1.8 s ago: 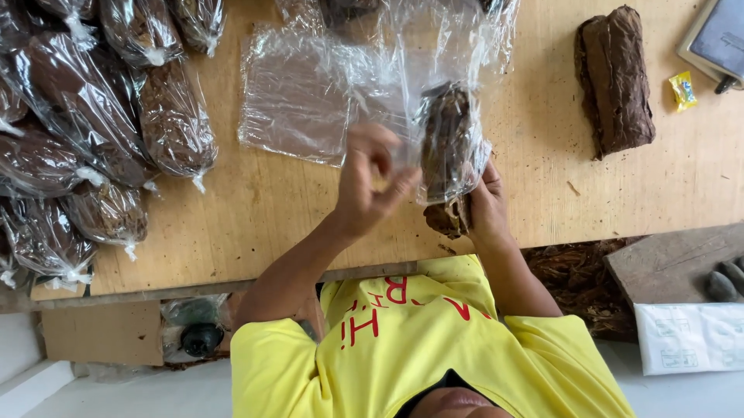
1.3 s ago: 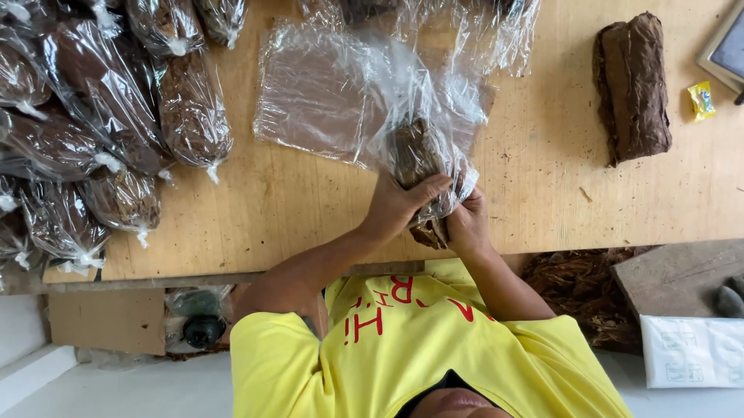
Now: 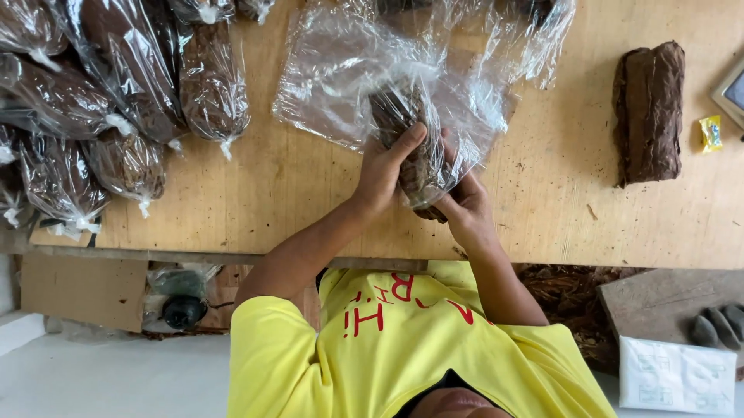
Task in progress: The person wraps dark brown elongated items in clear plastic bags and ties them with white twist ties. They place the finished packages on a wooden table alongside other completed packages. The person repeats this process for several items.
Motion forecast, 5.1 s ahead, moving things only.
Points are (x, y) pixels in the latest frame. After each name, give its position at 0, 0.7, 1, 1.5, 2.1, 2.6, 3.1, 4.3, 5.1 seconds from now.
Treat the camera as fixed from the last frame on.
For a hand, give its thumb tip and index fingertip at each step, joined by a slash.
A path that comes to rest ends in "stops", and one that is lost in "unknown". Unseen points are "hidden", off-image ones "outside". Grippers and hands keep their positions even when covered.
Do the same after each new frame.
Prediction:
dark brown leaf bundle: (414, 151) (442, 143) (416, 158) (416, 169) (413, 165) (427, 147) (411, 152) (421, 142) (357, 95)
clear plastic bag: (418, 128) (429, 129) (422, 145) (425, 159) (420, 157) (436, 149) (423, 159) (434, 154) (389, 106)
left hand: (430, 128)/(426, 118) (444, 143)/(424, 105) (440, 148)/(438, 139) (391, 126)/(427, 101) (387, 130)/(411, 104) (429, 153)/(433, 120) (434, 149)/(429, 134) (436, 147)/(440, 133) (356, 101)/(367, 99)
right hand: (421, 192)/(432, 151) (451, 181)/(462, 152) (426, 191)/(441, 156) (435, 190)/(438, 155) (441, 187)/(458, 159) (433, 176)/(448, 153) (431, 185)/(437, 176) (431, 175)/(447, 154) (486, 173)/(522, 106)

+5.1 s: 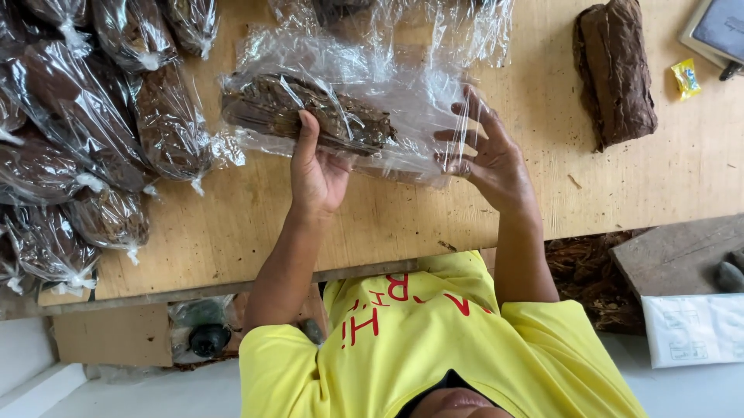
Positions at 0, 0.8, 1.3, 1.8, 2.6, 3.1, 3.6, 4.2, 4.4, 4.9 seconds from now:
dark brown leaf bundle: (308, 113) (422, 202) (444, 219) (448, 227) (448, 257) (439, 260) (415, 262) (345, 241) (324, 187) (313, 177)
clear plastic bag: (339, 118) (427, 175) (447, 195) (454, 211) (450, 247) (441, 249) (416, 254) (357, 238) (328, 186) (317, 176)
left hand: (307, 120)/(321, 113) (436, 213)/(453, 220) (440, 206)/(479, 242) (453, 239)/(464, 244) (482, 212)/(490, 213) (467, 212)/(465, 235) (455, 195)/(443, 220) (428, 216)/(404, 235) (443, 195)/(408, 189) (429, 176)/(416, 165)
right hand: (446, 167)/(469, 93) (503, 146)/(421, 144) (460, 134)/(446, 130) (478, 104)/(477, 115) (436, 139)/(419, 138) (468, 57)/(468, 71) (418, 170)/(427, 174) (464, 216)/(452, 216) (460, 186)/(453, 189) (471, 158)/(461, 183)

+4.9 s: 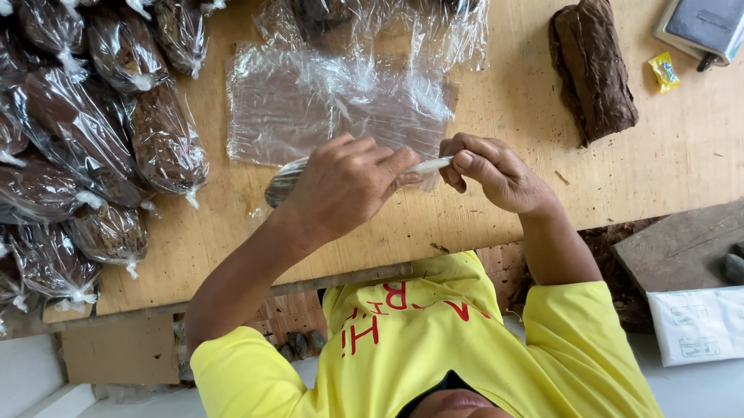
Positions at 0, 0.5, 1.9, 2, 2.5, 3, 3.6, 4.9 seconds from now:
dark brown leaf bundle: (305, 180) (370, 157) (421, 216) (422, 214) (412, 209) (404, 216) (383, 215) (380, 215)
clear plastic bag: (308, 179) (378, 161) (421, 216) (422, 214) (412, 207) (403, 215) (383, 213) (380, 214)
left hand: (416, 174)/(404, 164) (384, 186)/(389, 163) (407, 171)/(403, 168) (404, 162)/(401, 160) (399, 147)/(398, 145) (392, 143)/(395, 141) (397, 144)/(391, 130) (403, 138)/(399, 134)
right hand: (456, 155)/(449, 180) (440, 160)/(439, 150) (421, 157)/(408, 157) (419, 144)/(405, 147) (403, 142)/(404, 133) (402, 152)/(404, 147) (404, 143)/(402, 137) (410, 127)/(407, 128)

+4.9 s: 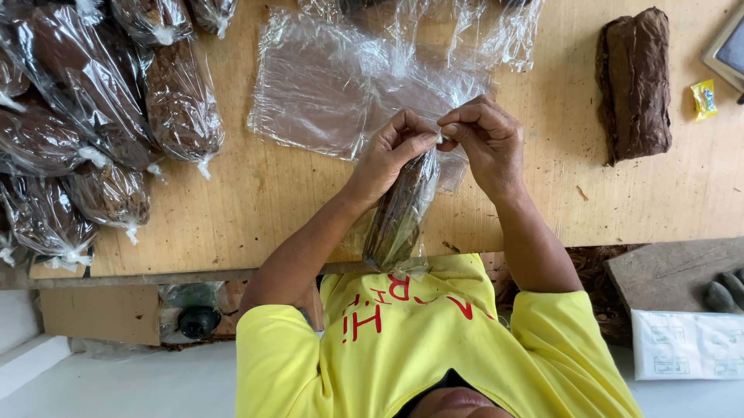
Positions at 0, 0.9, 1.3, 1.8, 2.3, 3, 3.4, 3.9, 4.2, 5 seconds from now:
dark brown leaf bundle: (402, 211) (424, 202) (434, 205) (437, 201) (390, 80) (404, 93) (384, 75) (397, 75) (402, 70) (414, 89)
clear plastic bag: (402, 210) (424, 200) (432, 204) (435, 200) (390, 80) (404, 93) (384, 75) (397, 75) (402, 70) (414, 89)
left hand: (440, 134)/(436, 129) (409, 109)/(410, 104) (417, 114)/(416, 115) (422, 127)/(417, 101) (359, 87)/(338, 67) (379, 93)/(354, 52) (349, 72)/(328, 64) (358, 79)/(339, 67) (368, 76)/(355, 67) (385, 92)/(360, 69)
right hand: (446, 122)/(442, 123) (414, 152)/(415, 112) (417, 141)/(424, 118) (429, 132)/(437, 119) (505, 90)/(488, 61) (477, 92)/(485, 96) (464, 102)/(476, 69) (455, 109)/(464, 114) (457, 108)/(467, 113) (493, 87)/(497, 89)

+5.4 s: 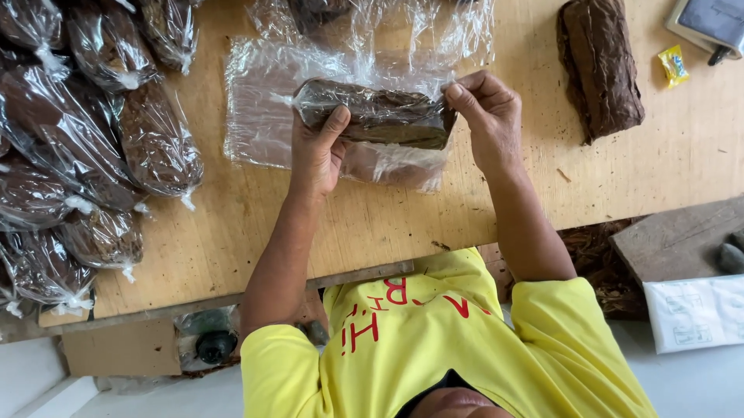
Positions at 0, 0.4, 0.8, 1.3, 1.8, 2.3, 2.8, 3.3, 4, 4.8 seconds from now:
dark brown leaf bundle: (374, 114) (375, 122) (386, 127) (367, 102) (358, 95) (367, 103) (381, 109) (395, 105) (389, 92) hidden
clear plastic bag: (374, 111) (375, 118) (386, 123) (367, 100) (357, 93) (367, 100) (381, 108) (394, 103) (389, 92) hidden
left hand: (345, 112)/(322, 85) (350, 118)/(324, 87) (343, 112)/(332, 80) (337, 110)/(307, 78) (318, 96)/(290, 74) (331, 104)/(298, 75) (332, 112)/(321, 78) (318, 102)/(322, 68) (368, 140)/(358, 102) (75, 11)/(98, 9)
right hand: (450, 89)/(450, 96) (451, 90)/(455, 93) (451, 87)/(453, 95) (424, 117)/(425, 78) (420, 117)/(434, 66) (426, 121)/(446, 49) (427, 116)/(430, 77) (439, 103)/(449, 72) (486, 70)/(510, 29) (398, 166)/(388, 143)

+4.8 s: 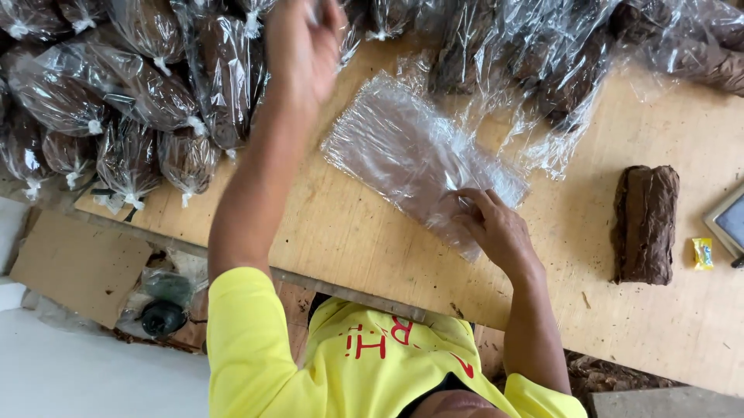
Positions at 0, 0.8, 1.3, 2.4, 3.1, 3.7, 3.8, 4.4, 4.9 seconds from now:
clear plastic bag: (421, 166) (421, 166) (421, 166) (421, 166) (421, 166) (421, 156) (422, 155) (428, 152) (433, 165)
left hand: outside/(335, 4) (432, 349)/(417, 321) (437, 364)/(461, 367) (461, 363)/(489, 363) (458, 178)/(470, 135) (448, 192)/(443, 140) (445, 187)/(445, 142) (468, 200)/(461, 157) (450, 191)/(454, 201)
right hand: (458, 215)/(457, 193) (463, 209)/(460, 187) (462, 206)/(460, 185) (463, 204)/(461, 183) (508, 189)/(510, 187) (497, 188)/(500, 186) (495, 184)/(504, 181) (495, 190)/(516, 177) (498, 228)/(496, 226)

